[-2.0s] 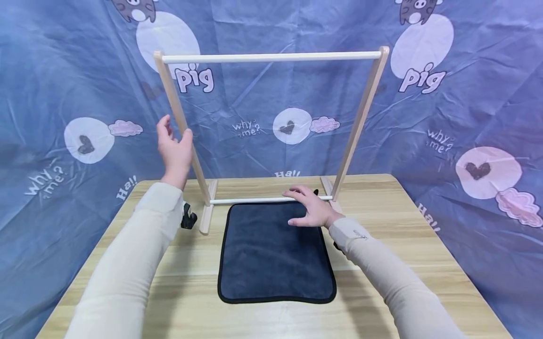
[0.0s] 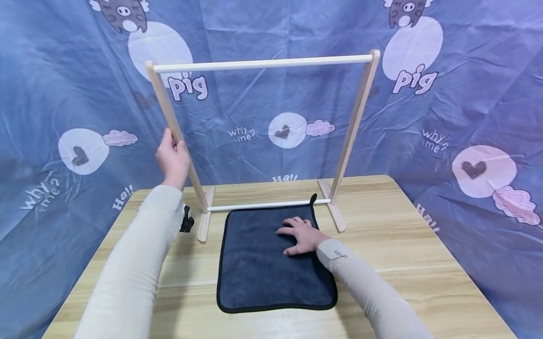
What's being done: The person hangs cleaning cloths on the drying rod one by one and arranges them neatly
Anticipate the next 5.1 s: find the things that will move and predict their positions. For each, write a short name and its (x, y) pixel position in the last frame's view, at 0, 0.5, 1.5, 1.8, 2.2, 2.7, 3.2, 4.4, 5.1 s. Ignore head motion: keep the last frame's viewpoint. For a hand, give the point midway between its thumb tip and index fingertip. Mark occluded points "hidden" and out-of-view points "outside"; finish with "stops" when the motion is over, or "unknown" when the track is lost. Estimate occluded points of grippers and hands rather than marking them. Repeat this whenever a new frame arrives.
right hand: (285, 245) (285, 245) (286, 244) (286, 243) (286, 244) (285, 242) (285, 241) (284, 233) (283, 230)

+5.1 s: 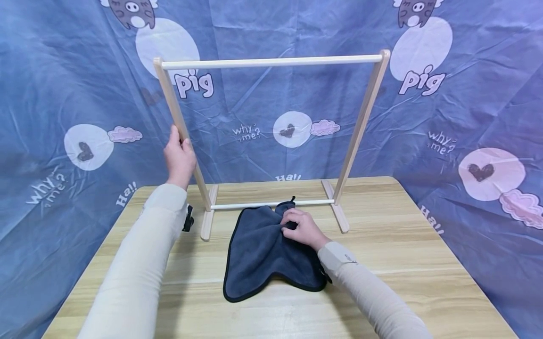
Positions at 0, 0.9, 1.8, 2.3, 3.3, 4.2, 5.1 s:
dark blue-gray cleaning cloth: (274, 249) (274, 245) (274, 238) (272, 232) (273, 221) (280, 211) (283, 200)
right hand: (287, 229) (286, 224) (286, 217) (285, 210) (286, 203) (293, 193) (296, 182)

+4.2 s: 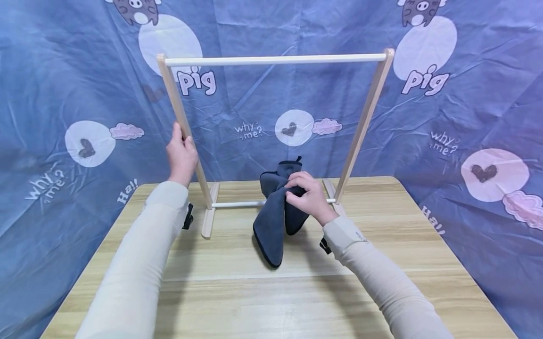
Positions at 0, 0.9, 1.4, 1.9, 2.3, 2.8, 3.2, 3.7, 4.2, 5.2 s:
dark blue-gray cleaning cloth: (279, 208) (282, 197) (283, 194) (284, 189) (283, 184) (284, 179) (287, 174) (290, 168) (291, 163) (296, 150)
right hand: (293, 190) (296, 180) (296, 177) (298, 172) (298, 167) (298, 162) (300, 156) (303, 150) (303, 144) (307, 130)

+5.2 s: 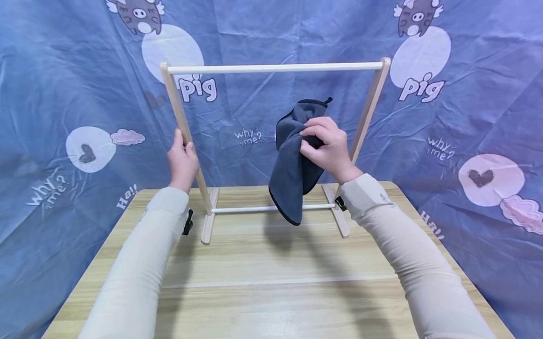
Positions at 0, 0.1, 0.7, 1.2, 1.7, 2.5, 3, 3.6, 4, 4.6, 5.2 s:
dark blue-gray cleaning cloth: (296, 155) (297, 153) (298, 144) (300, 135) (299, 126) (303, 113) (305, 107) (307, 102) (308, 99) (311, 100) (313, 98)
right hand: (307, 135) (308, 133) (309, 124) (309, 113) (309, 104) (313, 85) (313, 76) (315, 70) (316, 65) (318, 62) (318, 58)

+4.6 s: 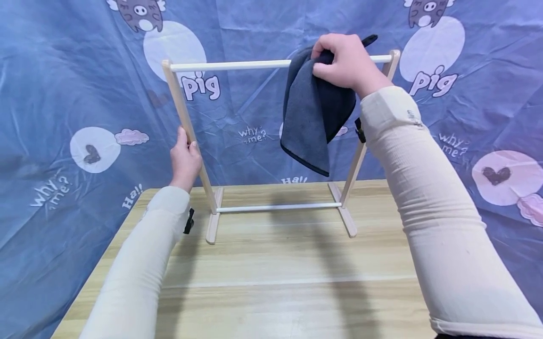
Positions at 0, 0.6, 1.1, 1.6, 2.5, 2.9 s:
left hand: (192, 132) (193, 132) (192, 131) (194, 133) (250, 142) (271, 137)

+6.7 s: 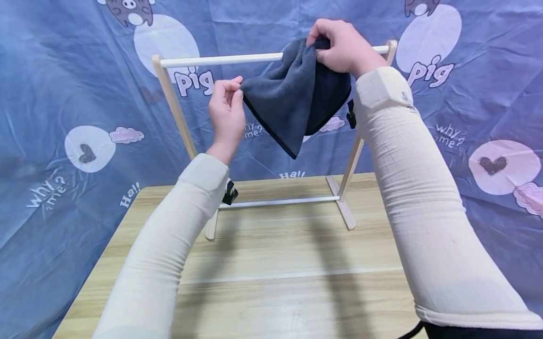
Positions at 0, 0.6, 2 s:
dark blue-gray cleaning cloth: (299, 92) (294, 90) (281, 80)
left hand: (244, 88) (236, 70) (204, 26)
right hand: (320, 42) (319, 43) (311, 49)

